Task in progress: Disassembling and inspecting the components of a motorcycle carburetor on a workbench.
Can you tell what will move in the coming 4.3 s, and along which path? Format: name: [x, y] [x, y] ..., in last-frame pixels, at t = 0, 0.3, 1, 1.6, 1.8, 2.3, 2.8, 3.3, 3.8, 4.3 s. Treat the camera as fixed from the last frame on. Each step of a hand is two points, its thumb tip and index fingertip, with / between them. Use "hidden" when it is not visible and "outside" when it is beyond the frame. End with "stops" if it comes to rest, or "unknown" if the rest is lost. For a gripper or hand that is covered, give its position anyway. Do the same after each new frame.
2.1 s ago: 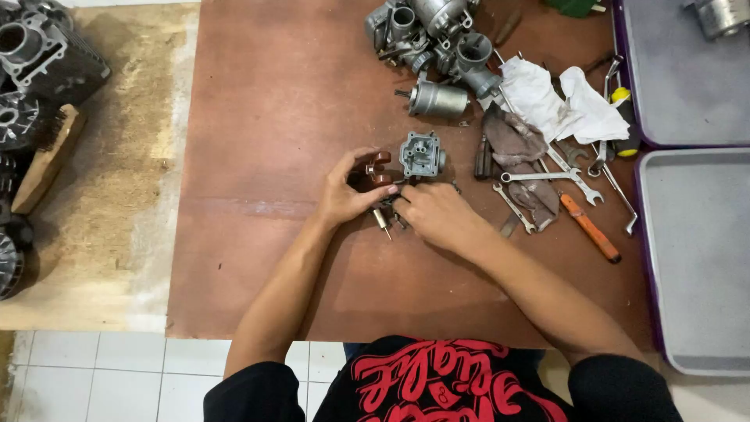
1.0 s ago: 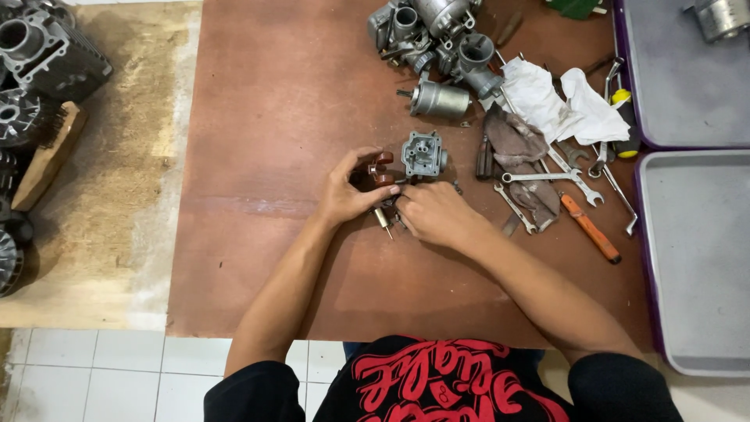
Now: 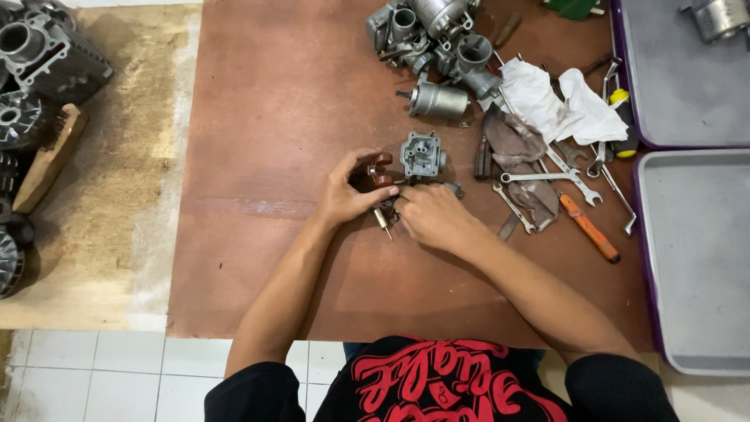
right hand: [404, 211]/[411, 211] [403, 210]/[408, 211] [429, 154]/[427, 150] [417, 149]/[413, 146] [416, 152]/[413, 145] [415, 153]/[415, 148] [417, 152]/[420, 150] [420, 152]/[421, 147] [421, 153]/[423, 146] [417, 151]/[413, 136]

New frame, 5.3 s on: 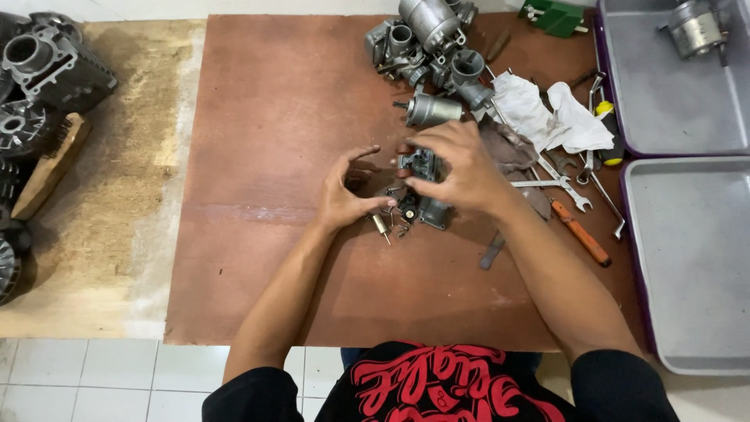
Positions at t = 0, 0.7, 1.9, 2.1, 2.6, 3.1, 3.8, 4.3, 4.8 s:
open gray carburetor body: [421, 163] [421, 163] [419, 162] [419, 162] [415, 158] [404, 153] [398, 157] stops
left hand: [398, 202]/[372, 147] [396, 201]/[372, 153] [396, 202]/[374, 153] [395, 202]/[373, 153] [372, 177]/[370, 152] [342, 154]/[349, 137] [355, 157]/[362, 138] [351, 159]/[360, 142] [401, 195]/[408, 162]
right hand: [406, 181]/[409, 143] [423, 177]/[427, 144] [426, 186]/[434, 143] [431, 192]/[438, 144] [442, 167]/[429, 124] [427, 149]/[411, 114] [405, 207]/[400, 210] [392, 228]/[399, 227] [436, 171]/[433, 156]

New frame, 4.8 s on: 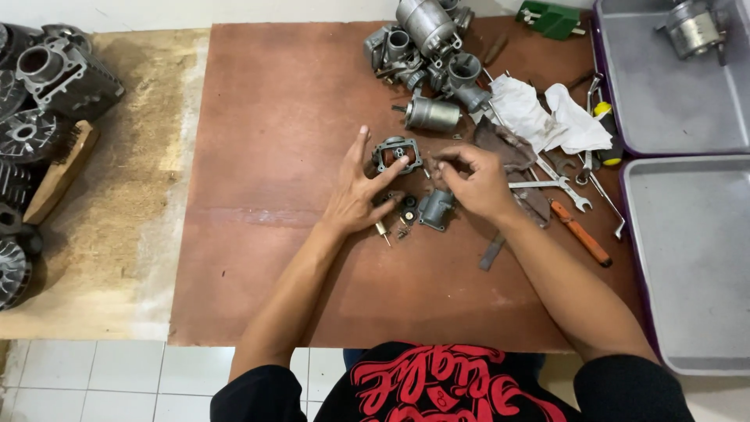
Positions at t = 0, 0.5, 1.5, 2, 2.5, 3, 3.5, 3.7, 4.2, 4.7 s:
thin float hinge pin: [432, 161] [432, 160] [427, 164] [419, 166] [415, 169] [412, 171] hidden hidden hidden hidden
left hand: [401, 193]/[406, 160] [402, 193]/[410, 167] [402, 197]/[406, 164] [402, 199]/[406, 165] [402, 200]/[406, 165] [402, 197]/[405, 167] [402, 196]/[407, 166] [406, 200]/[409, 165] [411, 207]/[411, 160] [412, 202]/[411, 155]
right hand: [435, 170]/[431, 155] [438, 161]/[436, 148] [431, 163]/[432, 159] [423, 167]/[426, 161] [420, 168]/[422, 161] [419, 171]/[422, 166] [418, 169]/[421, 165] [420, 167]/[425, 162] [423, 157]/[428, 153] [416, 165]/[427, 151]

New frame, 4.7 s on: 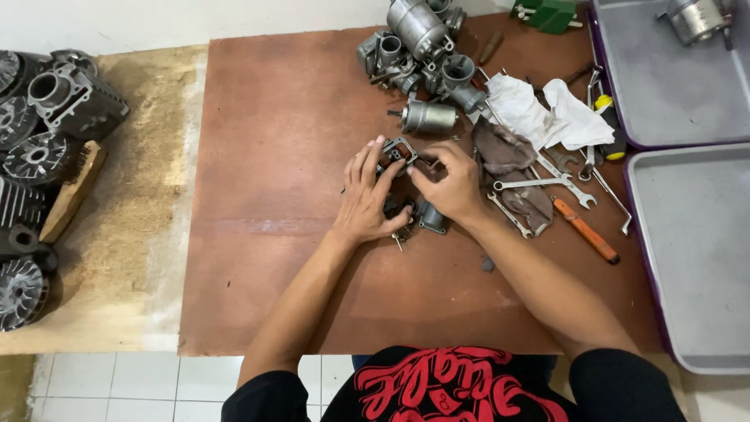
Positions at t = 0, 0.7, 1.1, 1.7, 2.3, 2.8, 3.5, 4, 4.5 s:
left hand: [410, 206]/[405, 160] [410, 207]/[407, 162] [410, 209]/[406, 160] [412, 211]/[405, 159] [415, 217]/[404, 155] [380, 169]/[367, 141] [383, 169]/[372, 150] [391, 173]/[372, 150] [380, 157]/[374, 151]
right hand: [411, 169]/[421, 154] [412, 170]/[422, 154] [412, 168]/[420, 153] [406, 175]/[417, 151] [404, 176]/[414, 146] [400, 177]/[414, 148] [406, 162]/[414, 148] [397, 179]/[412, 148] [400, 178]/[411, 149]

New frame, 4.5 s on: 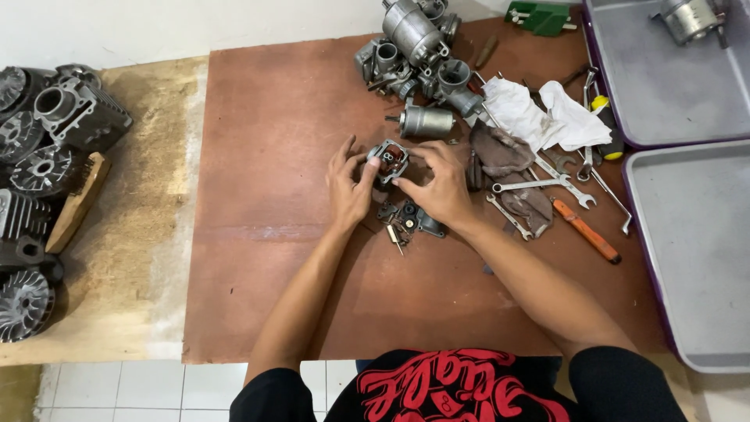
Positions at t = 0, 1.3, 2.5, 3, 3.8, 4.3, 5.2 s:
left hand: [378, 162]/[373, 156] [397, 169]/[376, 165] [365, 150]/[373, 153] [348, 151]/[374, 146] stops
right hand: [398, 182]/[409, 153] [406, 182]/[412, 154] [400, 184]/[410, 160] [404, 198]/[408, 160] [408, 193]/[408, 159] [415, 191]/[411, 160] [416, 189]/[410, 156]

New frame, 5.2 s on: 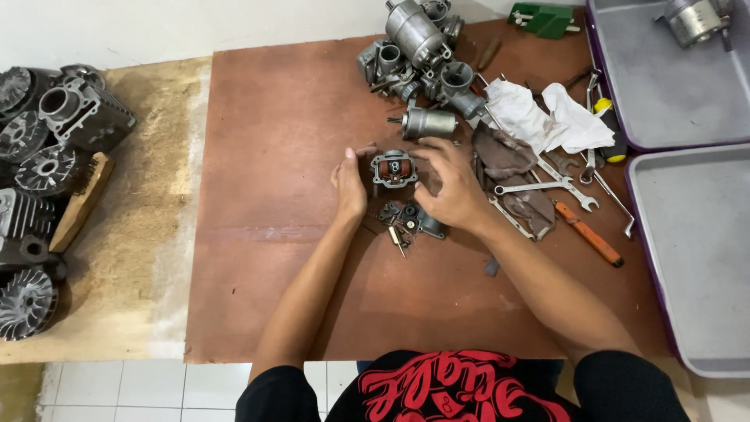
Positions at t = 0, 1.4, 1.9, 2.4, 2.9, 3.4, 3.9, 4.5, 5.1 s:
small brass jet: hidden hidden hidden hidden hidden [444, 163] [467, 144] [474, 144] [473, 141]
left hand: [349, 150]/[379, 150] [283, 143]/[321, 139] [281, 143]/[321, 139] [282, 143]/[321, 140] [283, 143]/[321, 139] [312, 105]/[340, 113] [455, 138]/[471, 127] [476, 153]/[476, 141] [445, 126]/[460, 135]
right hand: [419, 187]/[414, 154] [427, 222]/[435, 215] [408, 231]/[412, 228] [411, 233]/[412, 230] [415, 238]/[411, 228] [452, 166]/[450, 152] [470, 147]/[473, 137] [474, 145]/[479, 138] [479, 140]/[482, 139]

